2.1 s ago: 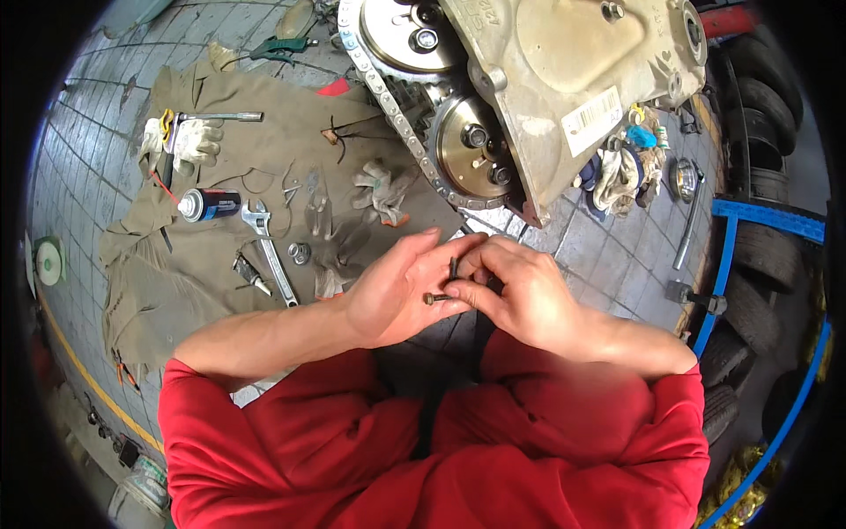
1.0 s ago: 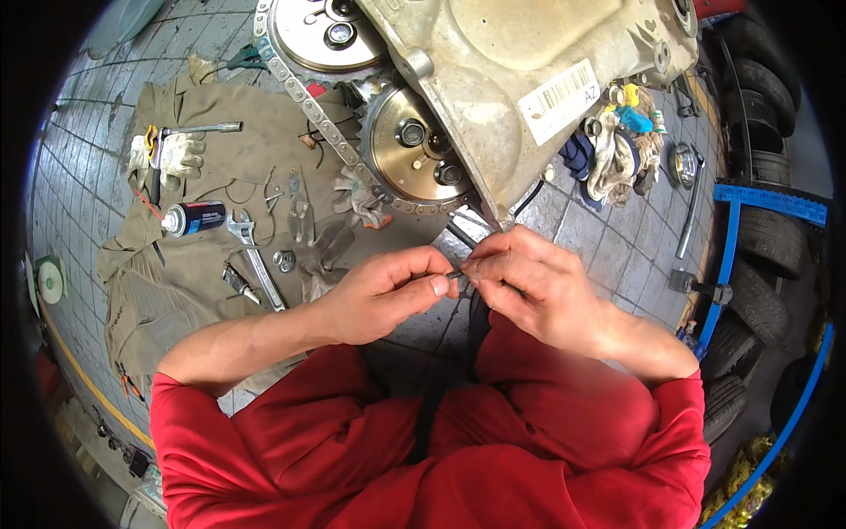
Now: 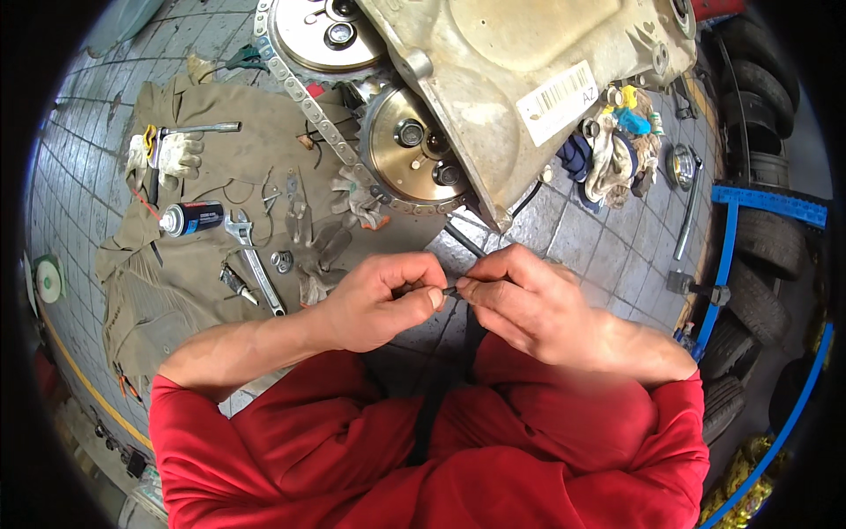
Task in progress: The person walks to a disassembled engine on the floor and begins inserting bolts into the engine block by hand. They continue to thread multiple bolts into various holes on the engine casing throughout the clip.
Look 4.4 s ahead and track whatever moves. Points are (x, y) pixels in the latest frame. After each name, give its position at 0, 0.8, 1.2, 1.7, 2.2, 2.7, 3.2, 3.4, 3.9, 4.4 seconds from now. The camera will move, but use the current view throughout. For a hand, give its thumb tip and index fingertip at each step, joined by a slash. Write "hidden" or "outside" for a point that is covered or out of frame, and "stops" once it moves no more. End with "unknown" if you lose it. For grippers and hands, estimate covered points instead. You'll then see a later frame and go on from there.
dark steel bolt: (449, 291) outside outside hidden hidden hidden hidden hidden hidden hidden
dark steel bolt: hidden hidden hidden (391, 254) (456, 313) (479, 278) (473, 282) (474, 283) (475, 298) outside
left hand: (438, 298)/(436, 303) (389, 233)/(393, 248) (395, 245)/(397, 250) (407, 257)/(417, 245) (448, 329)/(453, 251) (459, 317)/(465, 303) (452, 296)/(468, 302) (451, 296)/(469, 303) (439, 306)/(446, 309) (425, 283)/(409, 241)
right hand: (477, 304)/(469, 292) outside outside unknown

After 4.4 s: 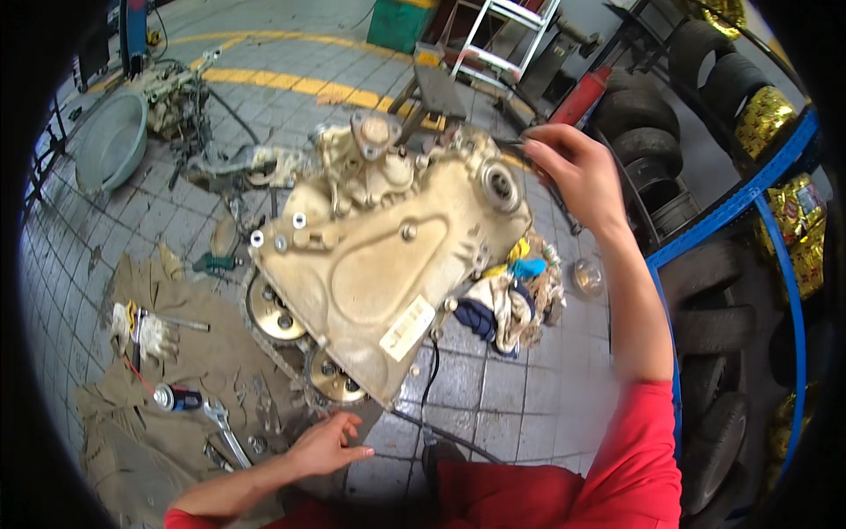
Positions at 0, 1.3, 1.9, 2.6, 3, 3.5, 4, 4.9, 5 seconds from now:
dark steel bolt: (512, 143) (470, 139) hidden hidden hidden hidden hidden hidden hidden
white work glove with orange cuff: (312, 393) (312, 393) (312, 393) (354, 423) (329, 420) (323, 420) (328, 432) (310, 423) (306, 427)
left hand: (375, 453)/(358, 424) (359, 439)/(353, 419) (357, 439)/(352, 423) (346, 408)/(335, 414) (304, 412)/(310, 414) (319, 428)/(309, 404) (333, 448)/(310, 430) (362, 479)/(349, 462) (368, 479)/(356, 461)
right hand: (533, 151)/(533, 142) (475, 136)/(481, 123) (478, 111)/(485, 94) (365, 449)/(358, 416) (355, 431)/(368, 435) (315, 410)/(317, 420) (344, 420)/(353, 422) (346, 430)/(355, 432) (341, 427)/(350, 431)

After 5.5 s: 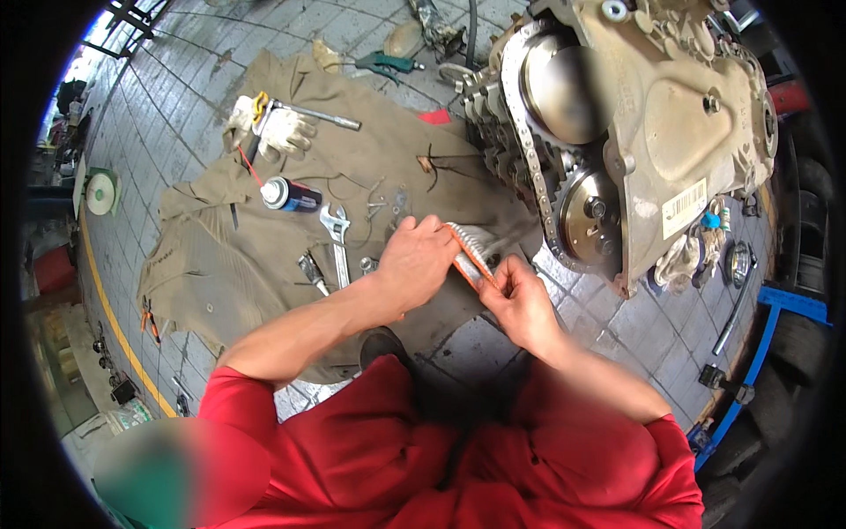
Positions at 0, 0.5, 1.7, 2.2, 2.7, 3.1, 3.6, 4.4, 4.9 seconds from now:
white work glove with orange cuff: (476, 249) (495, 201) (441, 278) hidden hidden hidden hidden hidden hidden
white work glove with orange cuff: (392, 296) (392, 296) (392, 296) (431, 279) (472, 283) (483, 242) (481, 247) hidden hidden
left hand: (440, 267)/(453, 252) (486, 224)/(497, 205) (479, 285)/(474, 245) (431, 286)/(421, 285) (469, 306)/(455, 291) (475, 301)/(469, 292) (488, 328)/(475, 314) (472, 383)/(477, 373) (485, 362)/(502, 329)
right hand: (482, 282)/(500, 290) (483, 257)/(499, 262) (444, 340)/(459, 331) (448, 322)/(463, 288) (472, 268)/(474, 287) (483, 236)/(480, 259) (481, 228)/(458, 232) (414, 240)/(377, 280) (582, 327)/(544, 343)

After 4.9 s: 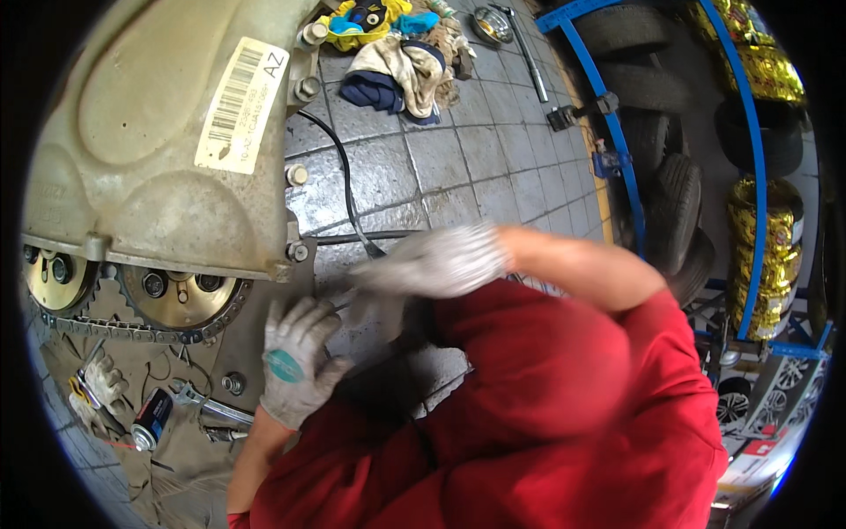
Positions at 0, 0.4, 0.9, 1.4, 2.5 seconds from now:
cordless impact wrench: (582, 111) (582, 111) (582, 111) (581, 109) (513, 98)
left hand: (352, 358)/(331, 320) (313, 340)/(288, 343) (303, 373)/(275, 369) (473, 308)/(436, 302) (392, 46)/(369, 39)
right hand: (352, 274)/(361, 299) (583, 112)/(560, 123) (568, 119)/(586, 128) (577, 100)/(581, 105) (486, 120)/(489, 108)

